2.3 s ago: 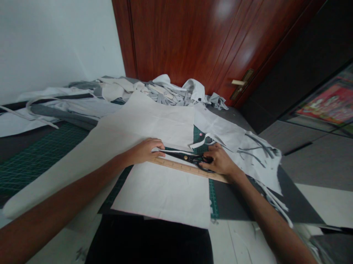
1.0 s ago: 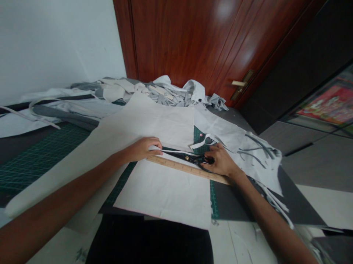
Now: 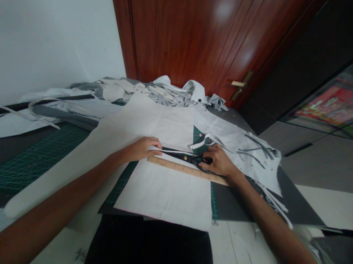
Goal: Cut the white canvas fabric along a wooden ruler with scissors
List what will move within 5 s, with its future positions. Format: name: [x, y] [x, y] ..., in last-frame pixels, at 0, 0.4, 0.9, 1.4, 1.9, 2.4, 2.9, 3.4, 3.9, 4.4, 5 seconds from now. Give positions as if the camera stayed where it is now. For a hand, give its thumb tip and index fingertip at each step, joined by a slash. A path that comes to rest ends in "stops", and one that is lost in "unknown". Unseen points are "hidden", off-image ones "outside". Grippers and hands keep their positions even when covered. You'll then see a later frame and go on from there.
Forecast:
black tailor scissors: [189, 158] [190, 158] [189, 158] [189, 158] [188, 158] [187, 158] [188, 158] [187, 158] [185, 156] [183, 156] [181, 153]
right hand: [198, 164]/[206, 164] [198, 164]/[206, 164] [198, 164]/[206, 164] [199, 162]/[207, 163] [197, 163]/[205, 163] [197, 163]/[205, 164] [196, 164]/[204, 164] [198, 163]/[205, 164] [195, 162]/[202, 162] [193, 161]/[200, 161] [189, 158]/[196, 157]

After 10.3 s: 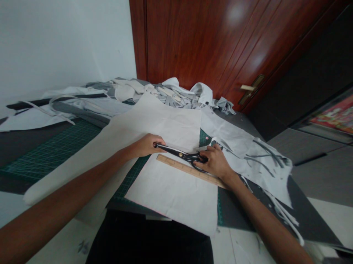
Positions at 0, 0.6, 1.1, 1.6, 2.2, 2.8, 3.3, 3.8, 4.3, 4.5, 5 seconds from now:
black tailor scissors: [185, 155] [185, 156] [185, 155] [185, 156] [187, 154] [197, 147] [210, 141] [211, 142] [212, 142] [213, 143] [220, 142]
wooden ruler: [196, 173] [196, 173] [196, 173] [196, 173] [196, 173] [196, 173] [196, 173] [196, 173] [196, 173] [196, 173] [193, 164]
small white canvas panel: [175, 189] [176, 189] [176, 189] [176, 189] [174, 188] [172, 183] [171, 168] stops
left hand: [166, 152]/[164, 150] [166, 153]/[163, 150] [167, 152]/[163, 150] [167, 152]/[163, 150] [166, 150]/[161, 148] [164, 146]/[160, 145] [158, 136]/[156, 136] stops
right hand: [193, 160]/[202, 162] [193, 161]/[202, 163] [193, 161]/[202, 163] [194, 161]/[202, 162] [196, 159]/[204, 160] [204, 151]/[212, 155] [215, 147]/[222, 152] [218, 149]/[224, 151] [220, 150]/[225, 152] [222, 148]/[224, 149] [195, 170]/[194, 164]

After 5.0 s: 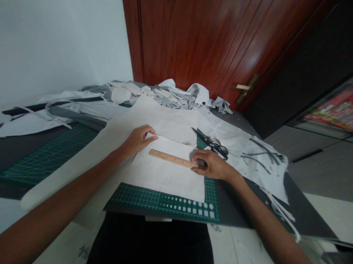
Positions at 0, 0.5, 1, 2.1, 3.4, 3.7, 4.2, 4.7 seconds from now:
wooden ruler: [189, 164] [224, 141] [235, 149] stops
small white canvas panel: [168, 169] [168, 168] [167, 170] [174, 121] [161, 180] [161, 180] [168, 175] [166, 179]
left hand: [157, 137]/[154, 137] [157, 137]/[155, 138] [158, 139]/[156, 139] [150, 89]/[146, 91] [146, 149]/[152, 144] [147, 151]/[155, 147] [154, 144]/[153, 145] [156, 147]/[158, 150]
right hand: [193, 170]/[192, 164] [227, 145]/[228, 143] [202, 151]/[200, 151] [224, 113]/[223, 120] [193, 162]/[200, 166] [197, 160]/[199, 163] [200, 154]/[200, 156] [155, 172]/[155, 170]

